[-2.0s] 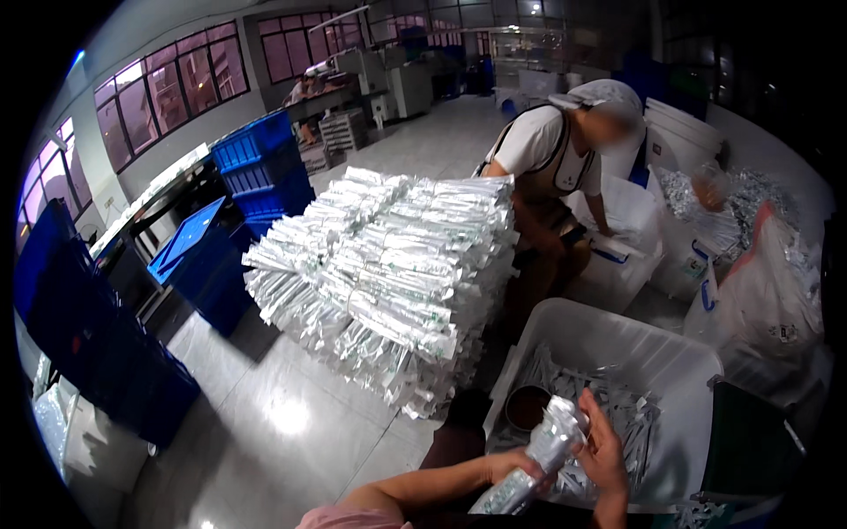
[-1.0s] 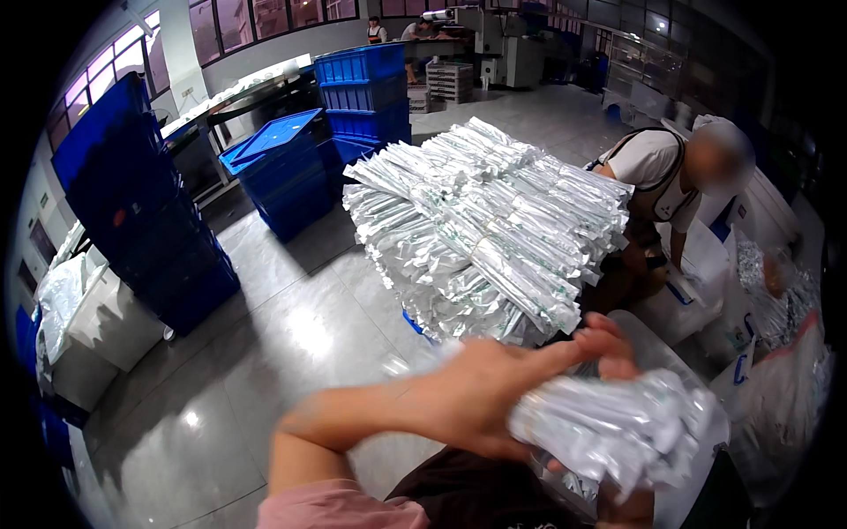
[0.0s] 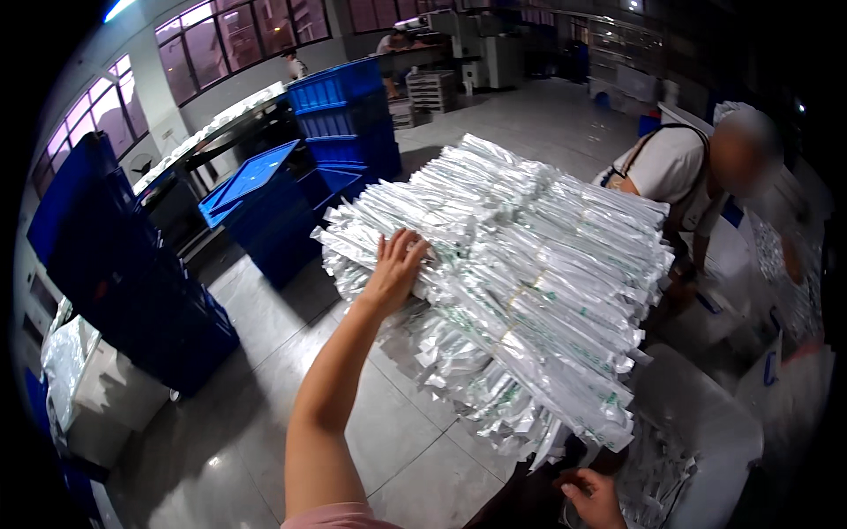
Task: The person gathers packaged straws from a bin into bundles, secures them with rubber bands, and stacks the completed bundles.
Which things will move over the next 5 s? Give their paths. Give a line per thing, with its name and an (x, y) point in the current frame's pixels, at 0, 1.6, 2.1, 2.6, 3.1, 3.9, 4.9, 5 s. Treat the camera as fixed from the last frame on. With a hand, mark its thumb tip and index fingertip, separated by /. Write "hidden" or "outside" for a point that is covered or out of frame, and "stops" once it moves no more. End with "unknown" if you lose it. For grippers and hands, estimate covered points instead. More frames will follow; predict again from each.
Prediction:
bundle of wrapped straws: hidden hidden hidden hidden (652, 496) (662, 491) (702, 489) (698, 485)
left hand: (414, 265)/(427, 243) (380, 201)/(366, 189) (573, 518)/(591, 502) (560, 522)/(569, 516) (550, 525)/(559, 520) (559, 523)/(568, 519) (701, 496)/(709, 477) (697, 493)/(706, 472)
right hand: (568, 486)/(565, 479) (535, 440)/(563, 393) (639, 509)/(646, 507) (635, 485)/(654, 488) (641, 487)/(645, 492) (646, 497)/(658, 501) (724, 482)/(723, 469) (721, 478)/(717, 469)

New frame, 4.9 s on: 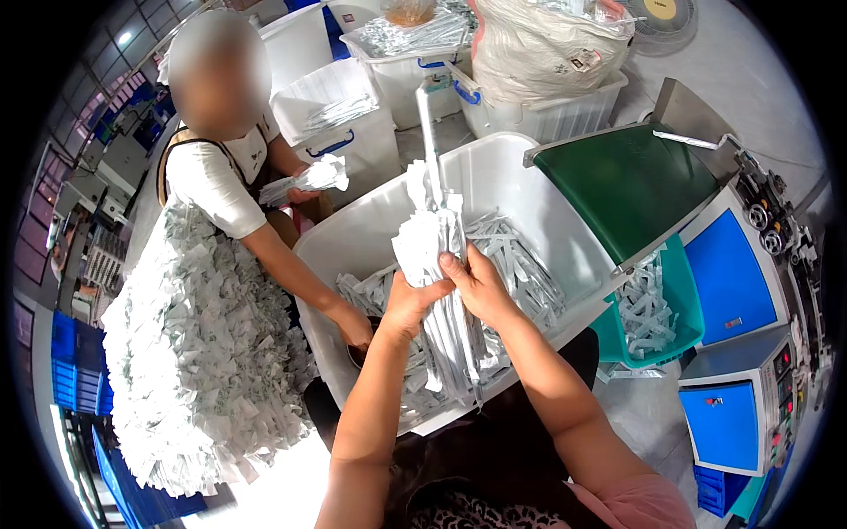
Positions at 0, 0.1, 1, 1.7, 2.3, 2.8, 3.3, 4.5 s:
bundle of wrapped straws: (441, 284) (434, 285) (397, 368) (421, 404) (370, 416) (353, 393) (340, 419) (322, 406)
single wrapped straw: hidden hidden hidden hidden (420, 474) (374, 455) (452, 304) hidden
left hand: (451, 288)/(445, 259) (443, 292)/(435, 262) (394, 374)/(413, 355) (417, 375)/(431, 352) (351, 385)/(360, 377) (351, 372)/(350, 361) (317, 384)/(329, 359) (329, 398)/(331, 375)
right hand: (448, 254)/(442, 241) (445, 253)/(436, 249) (324, 194)/(329, 152) (374, 340)/(368, 321) (432, 452)/(425, 432) (372, 434)/(362, 412) (436, 247)/(430, 235) (378, 344)/(380, 341)

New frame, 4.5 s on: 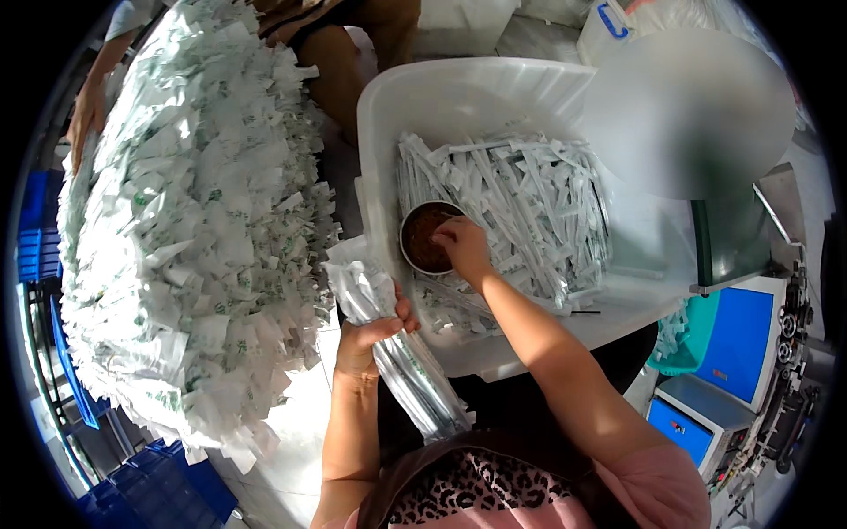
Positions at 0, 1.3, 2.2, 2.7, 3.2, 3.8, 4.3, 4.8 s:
bundle of wrapped straws: (397, 350) (534, 430) (60, 318) (118, 260) (92, 324) stops
left hand: (397, 329)/(396, 289) (573, 399)/(581, 376) (56, 328)/(40, 322) (108, 267)/(93, 269) (415, 382)/(406, 353) (475, 308)/(475, 319) (485, 305)/(484, 311) (495, 304)/(497, 310)
right hand: (438, 245)/(439, 241) (553, 386)/(549, 364) (475, 325)/(468, 305) (471, 333)/(468, 319) (517, 252)/(537, 250) (519, 305)/(530, 294) (503, 270)/(529, 247) (509, 267)/(520, 264)

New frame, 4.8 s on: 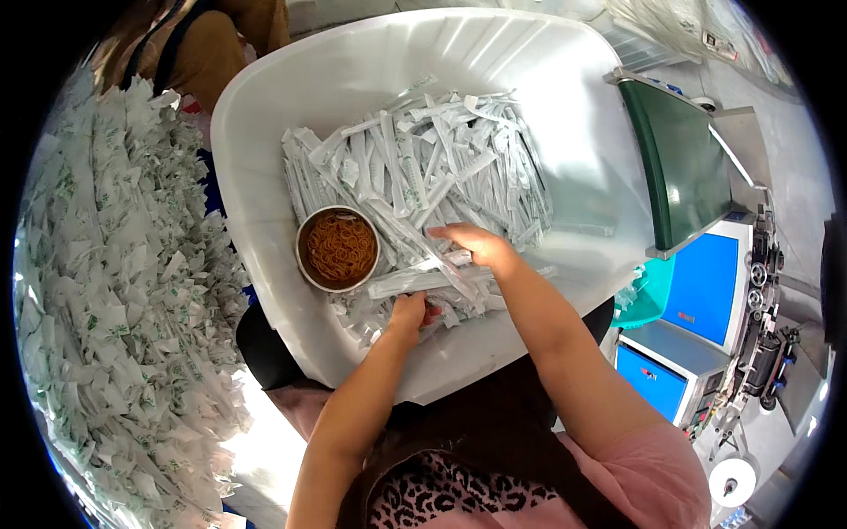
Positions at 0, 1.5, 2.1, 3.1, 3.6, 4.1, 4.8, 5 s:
bundle of wrapped straws: (437, 275) (577, 192) (481, 153) (543, 200) (427, 327) (437, 348) (465, 382) (452, 392)
left hand: (420, 293)/(424, 297) (542, 294)/(522, 278) (542, 212)/(486, 142) (569, 228)/(566, 168) (430, 345)/(464, 299) (431, 359)/(484, 323) (468, 335)/(501, 309) (462, 359)/(470, 325)
right hand: (426, 250)/(440, 240) (598, 230)/(588, 181) (503, 244)/(508, 188) (564, 322)/(525, 281) (446, 351)/(426, 350) (505, 180)/(479, 155) (427, 294)/(417, 285) (422, 305)/(389, 278)

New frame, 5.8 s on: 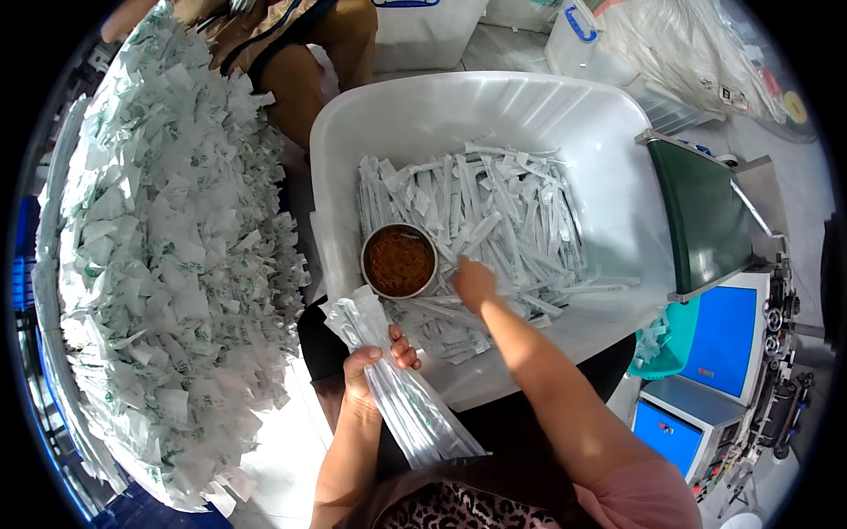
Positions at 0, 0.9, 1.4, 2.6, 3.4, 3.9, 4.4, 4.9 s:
bundle of wrapped straws: (397, 384) (449, 378) (438, 350) (437, 330) (461, 398) (515, 407) (499, 396) (456, 406)
left hand: (376, 353)/(395, 333) (442, 354)/(464, 348) (451, 383)/(468, 354) (471, 357)/(460, 323) (484, 435)/(510, 402) (535, 444)/(554, 408) (511, 437)/(541, 410) (464, 423)/(486, 388)
right hand: (457, 274)/(464, 264) (477, 355)/(474, 332) (387, 291)/(385, 311) (477, 342)/(479, 332) (526, 381)/(535, 326) (538, 424)/(521, 411) (559, 418)/(513, 348) (488, 459)/(492, 461)

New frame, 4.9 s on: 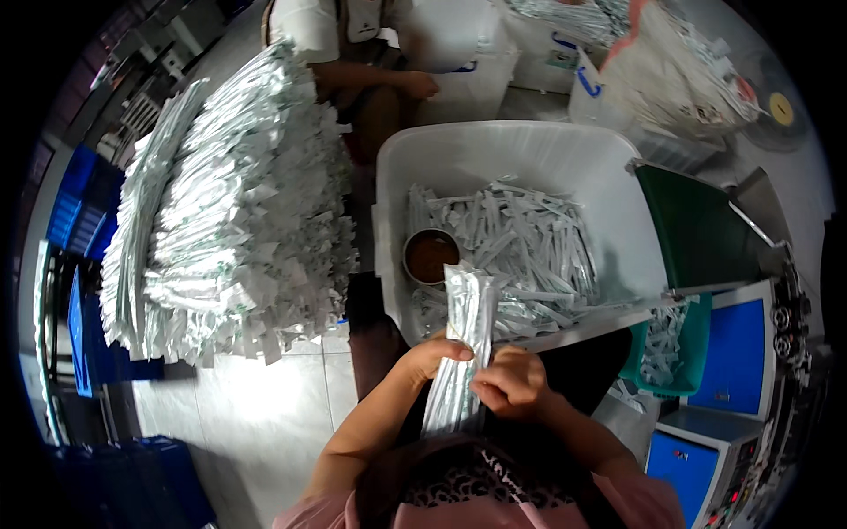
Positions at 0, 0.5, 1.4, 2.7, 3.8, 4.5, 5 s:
bundle of wrapped straws: (461, 357) (375, 336) (137, 250) stops
bundle of wrapped straws: hidden hidden hidden (554, 267) (545, 264) (530, 253) (581, 234)
rubber band: (466, 366) (382, 326) hidden hidden hidden hidden hidden
left hand: (463, 354)/(486, 338) (418, 349)/(405, 274) (129, 207)/(113, 195) (416, 395)/(416, 386) (458, 366)/(455, 358) (455, 356)/(449, 347) (458, 348)/(454, 335)
right hand: (479, 382)/(481, 378) (538, 324)/(541, 307) (525, 287)/(532, 274) (541, 275)/(560, 270) (545, 261)/(545, 262) (520, 263)/(526, 261) (565, 239)/(581, 232)

